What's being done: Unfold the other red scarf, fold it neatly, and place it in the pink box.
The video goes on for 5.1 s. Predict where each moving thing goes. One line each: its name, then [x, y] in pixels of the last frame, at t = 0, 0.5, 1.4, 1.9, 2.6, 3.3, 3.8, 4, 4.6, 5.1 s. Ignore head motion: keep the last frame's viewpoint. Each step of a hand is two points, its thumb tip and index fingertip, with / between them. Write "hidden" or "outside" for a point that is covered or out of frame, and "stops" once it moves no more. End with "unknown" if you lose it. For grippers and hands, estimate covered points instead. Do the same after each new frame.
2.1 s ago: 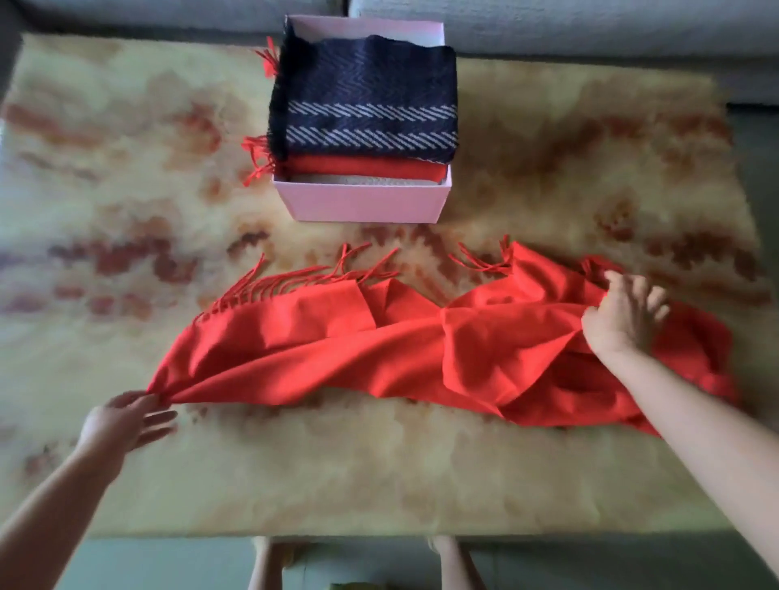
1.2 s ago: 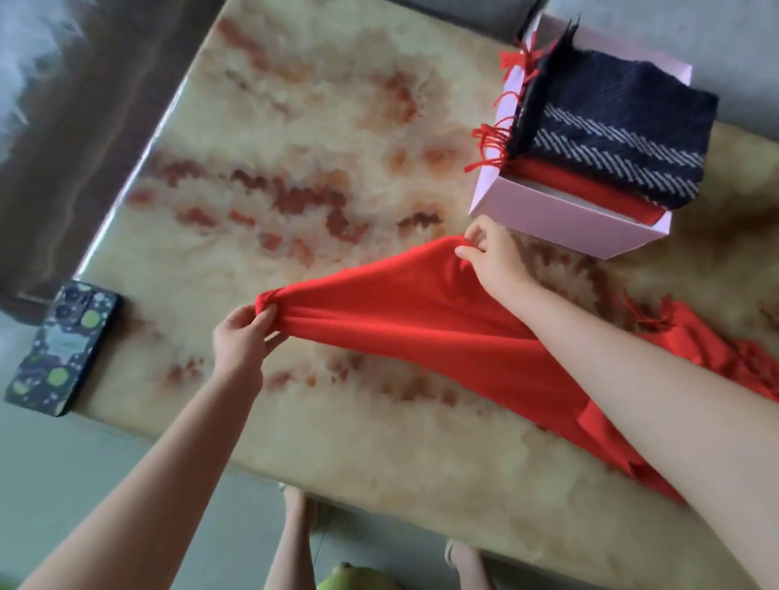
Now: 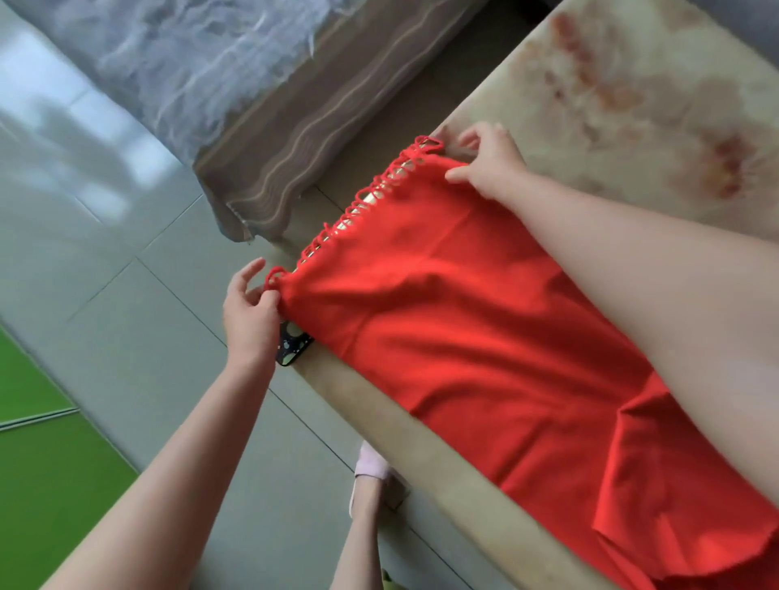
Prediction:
red fringed scarf: [511, 371] [512, 368] [523, 373] [530, 373] [586, 395] [695, 503] [710, 501] [773, 545] outside outside
left hand: [276, 294]/[270, 259] [287, 272]/[294, 258] [356, 293]/[359, 263] [430, 366]/[417, 307] [571, 462]/[561, 400] [742, 486]/outside outside outside outside outside
right hand: [447, 177]/[459, 145] [434, 163]/[450, 168] [478, 184]/[493, 162] [513, 186]/[522, 183] [663, 456]/[651, 417] outside [746, 561]/outside outside outside outside

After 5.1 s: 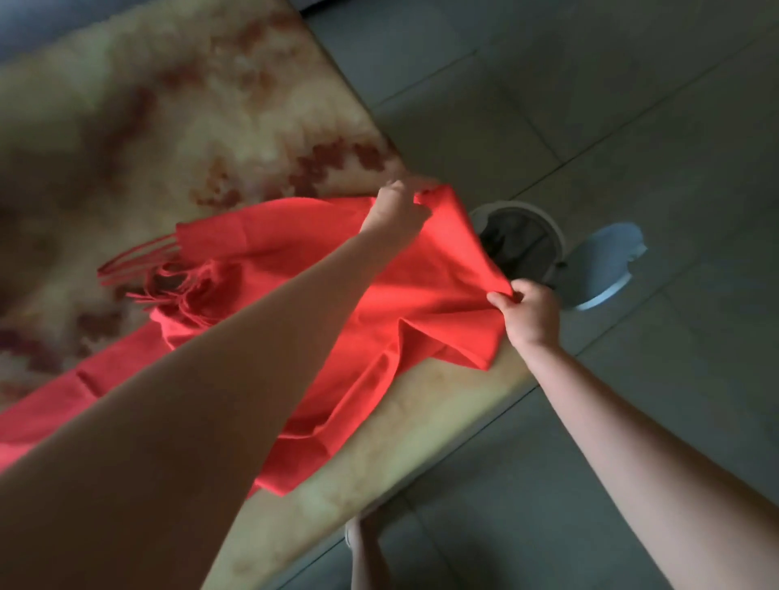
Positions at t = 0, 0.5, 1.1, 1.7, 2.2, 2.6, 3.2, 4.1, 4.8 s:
red fringed scarf: [353, 341] [245, 377] [130, 466] [35, 501] [67, 490] [19, 518] outside outside outside
left hand: [419, 216]/[429, 182] [177, 286]/[182, 264] [13, 442]/[5, 436] outside outside outside outside outside outside
right hand: [489, 294]/[496, 299] [306, 414]/[307, 387] [99, 372]/[86, 339] outside/[43, 364] [73, 322]/[85, 313] [58, 333]/[47, 316] outside outside outside

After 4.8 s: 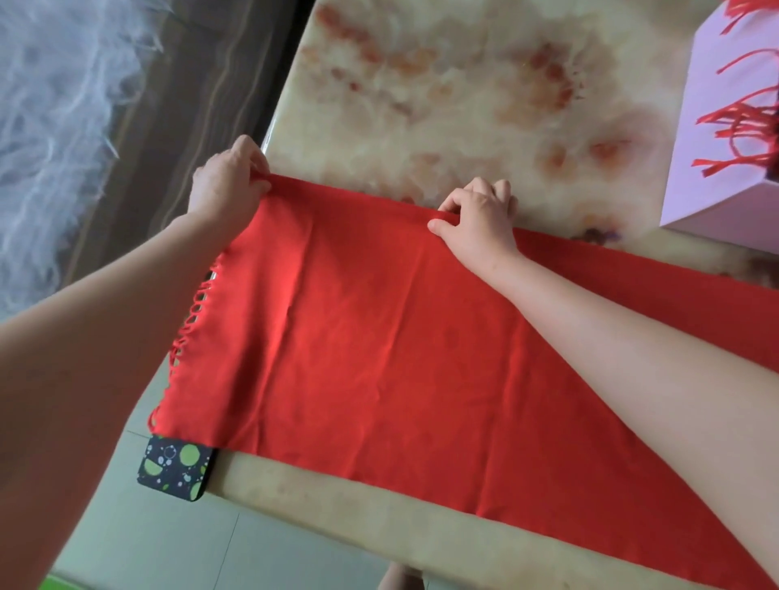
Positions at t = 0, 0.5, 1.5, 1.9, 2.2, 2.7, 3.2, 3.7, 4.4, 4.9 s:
red fringed scarf: [469, 371] [463, 376] [455, 387] [446, 405] [478, 370] [501, 381] [593, 413] [630, 412] outside outside
left hand: [263, 185]/[262, 169] [252, 199]/[238, 209] [254, 179]/[223, 168] [244, 232]/[209, 218] [206, 350]/[186, 343] [183, 367]/[173, 371] [369, 399]/[366, 345] [416, 444]/[389, 368] [764, 489]/[767, 416] outside
right hand: [429, 217]/[438, 215] [392, 256]/[388, 225] [360, 285]/[354, 235] [350, 307]/[341, 256] [325, 442]/[310, 388] [334, 454]/[312, 402] [461, 456]/[487, 386] [661, 517]/[718, 444] outside outside

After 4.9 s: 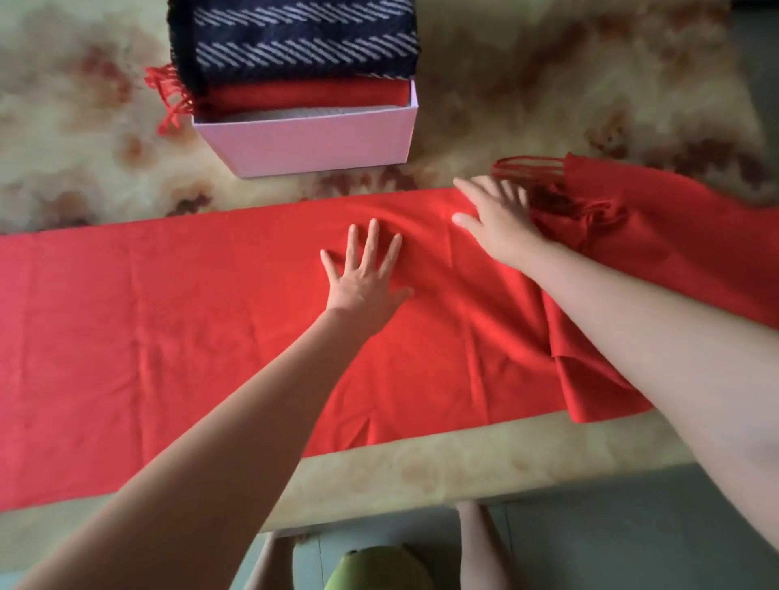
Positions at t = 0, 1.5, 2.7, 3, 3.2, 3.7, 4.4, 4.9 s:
red fringed scarf: [414, 328] [529, 336] [605, 328] [611, 314] [618, 313] [608, 315] [622, 309] [660, 312]
left hand: [411, 286]/[399, 231] [555, 301]/[571, 290] [686, 184]/[675, 178] [698, 164]/[688, 161] [692, 171]/[687, 169] [698, 194]/[669, 180] [734, 191]/[717, 180] outside/[766, 193]
right hand: [455, 214]/[461, 173] [614, 373]/[626, 364] [754, 381]/[763, 390] [750, 376]/[755, 385] [748, 386]/[746, 394] [750, 383]/[764, 398] outside outside

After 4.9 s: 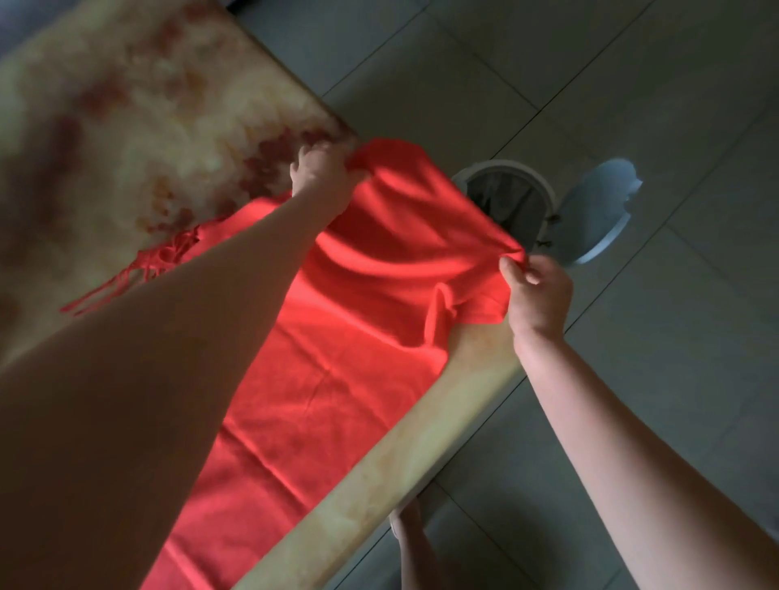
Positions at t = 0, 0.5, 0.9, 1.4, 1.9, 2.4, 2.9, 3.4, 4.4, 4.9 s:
red fringed scarf: [323, 341] [310, 320] [284, 346] [224, 399] [290, 382] [267, 376] [205, 411] [227, 413] [130, 453] [135, 493]
left hand: [366, 169]/[350, 152] [344, 67]/[343, 63] [310, 129]/[318, 124] [250, 186]/[252, 183] [337, 171]/[319, 152] [299, 137]/[304, 106] [191, 231]/[217, 208] [271, 194]/[255, 202] [149, 235]/[126, 235] [154, 346]/[144, 330]
right hand: [503, 259]/[512, 268] [522, 215]/[526, 204] [474, 258]/[482, 251] [428, 303]/[447, 285] [418, 272]/[421, 277] [421, 243]/[435, 231] [364, 377]/[381, 345] [365, 282]/[383, 297] [277, 387]/[298, 392] [298, 370]/[335, 346]

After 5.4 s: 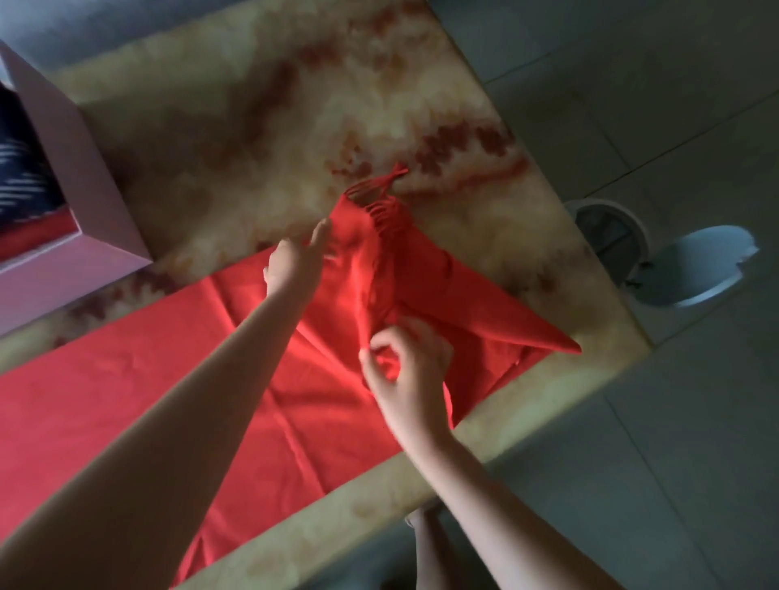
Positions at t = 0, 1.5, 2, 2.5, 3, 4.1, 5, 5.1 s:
red fringed scarf: [286, 389] [157, 424] [174, 438] [102, 484] [138, 477] [296, 397] [311, 377] [315, 376]
left hand: [333, 217]/[337, 244] [268, 307]/[204, 290] [104, 363]/[105, 359] outside [113, 397]/[109, 371] [351, 178]/[349, 197] [385, 197]/[361, 203] [399, 189]/[371, 210]
right hand: [364, 350]/[370, 350] [249, 497]/[246, 495] [171, 561]/[167, 564] outside [291, 449]/[304, 425] [498, 331]/[499, 332] [510, 367]/[517, 357] [524, 368]/[525, 355]

